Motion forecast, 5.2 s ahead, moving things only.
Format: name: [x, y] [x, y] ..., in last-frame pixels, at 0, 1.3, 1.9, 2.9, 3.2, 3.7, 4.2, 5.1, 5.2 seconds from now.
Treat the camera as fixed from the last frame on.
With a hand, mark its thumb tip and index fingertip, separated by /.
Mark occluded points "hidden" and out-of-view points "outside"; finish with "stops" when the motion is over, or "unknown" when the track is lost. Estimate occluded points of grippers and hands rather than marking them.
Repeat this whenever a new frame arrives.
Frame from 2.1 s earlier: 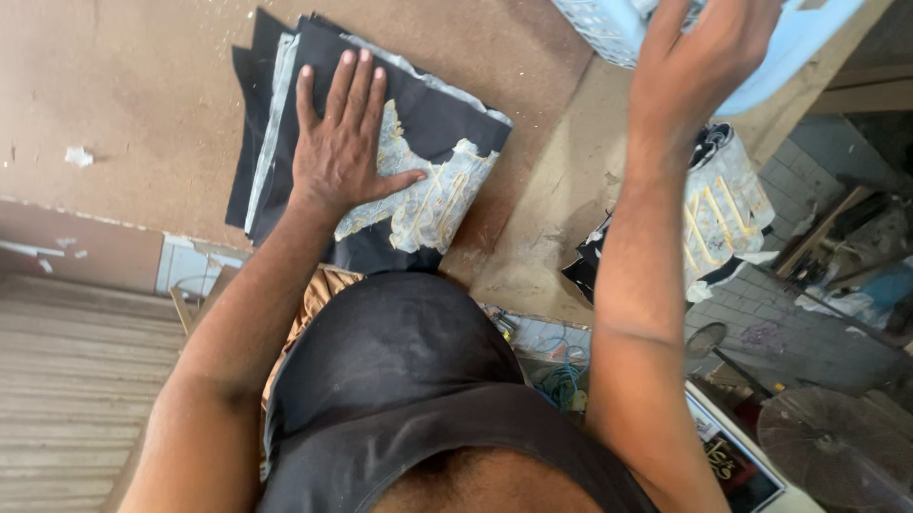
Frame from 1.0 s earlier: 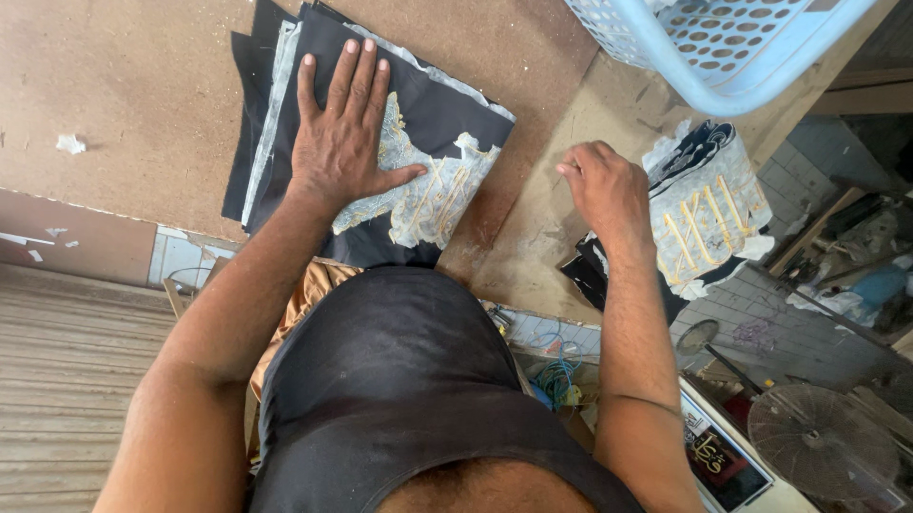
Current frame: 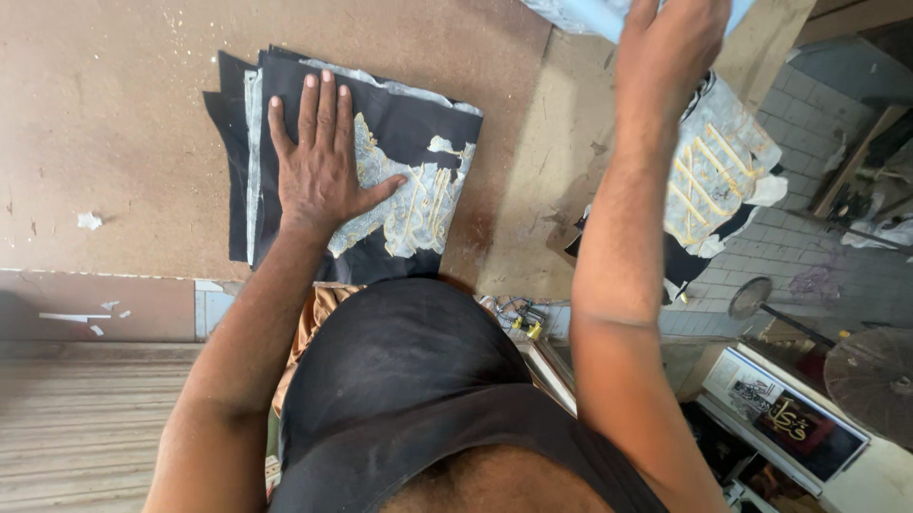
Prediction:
black cloth with gold embroidery: [385, 174] [385, 174] [393, 189] [538, 191] [548, 207] stops
left hand: [409, 180]/[338, 90] [326, 267]/[293, 194] [307, 261]/[286, 201] [515, 250]/[531, 218] [550, 241]/[569, 202] [480, 221]/[500, 204] [326, 263]/[310, 240] [333, 275]/[306, 225] [332, 270]/[315, 229]
right hand: outside [372, 290]/[409, 220] [353, 293]/[356, 279] [574, 262]/[568, 259] [591, 284]/[598, 291] [544, 260]/[572, 233] [352, 291]/[364, 257] [389, 222]/[398, 224] [373, 237]/[395, 230]

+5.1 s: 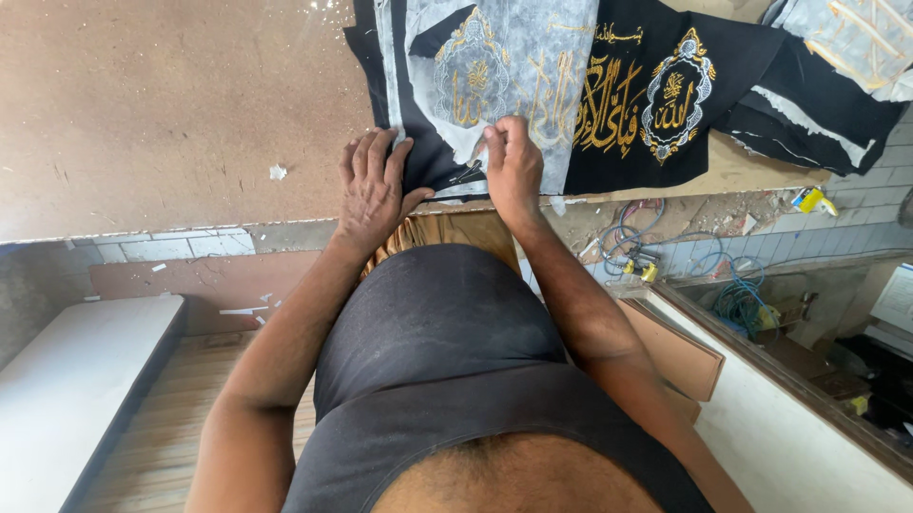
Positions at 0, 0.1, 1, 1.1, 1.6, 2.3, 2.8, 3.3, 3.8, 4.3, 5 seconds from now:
white tear-away backing paper: [492, 86] [496, 88] [538, 120] [552, 136] [567, 135] [595, 158] [620, 141] [447, 38] outside outside outside
left hand: [434, 193]/[404, 139] [433, 187]/[412, 143] [500, 161]/[482, 109] [504, 162]/[487, 108] [503, 163]/[486, 108] [501, 161]/[486, 108] [466, 167]/[449, 134] [438, 174]/[421, 156] [481, 61]/[450, 7] [496, 37]/outside [500, 32]/outside
right hand: [485, 131]/[494, 132] [470, 147]/[492, 136] [523, 156]/[551, 154] [557, 139]/[571, 144] [553, 154]/[573, 148] [592, 159]/[601, 162] [620, 147]/[639, 126] [430, 41]/[447, 44] [482, 0]/outside outside outside

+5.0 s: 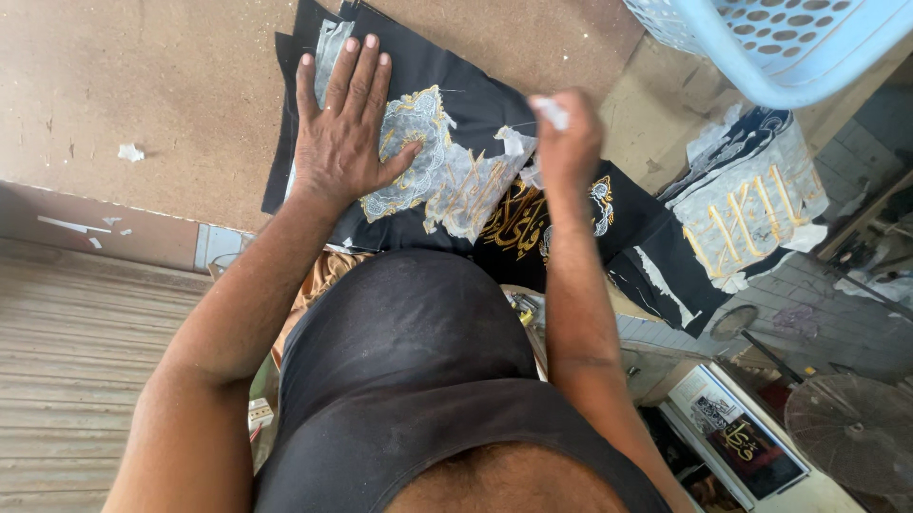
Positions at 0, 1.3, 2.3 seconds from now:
white tear-away backing paper: [551, 114] [676, 132] hidden
right hand: [535, 100]/[549, 110] [668, 111]/[672, 119] unknown

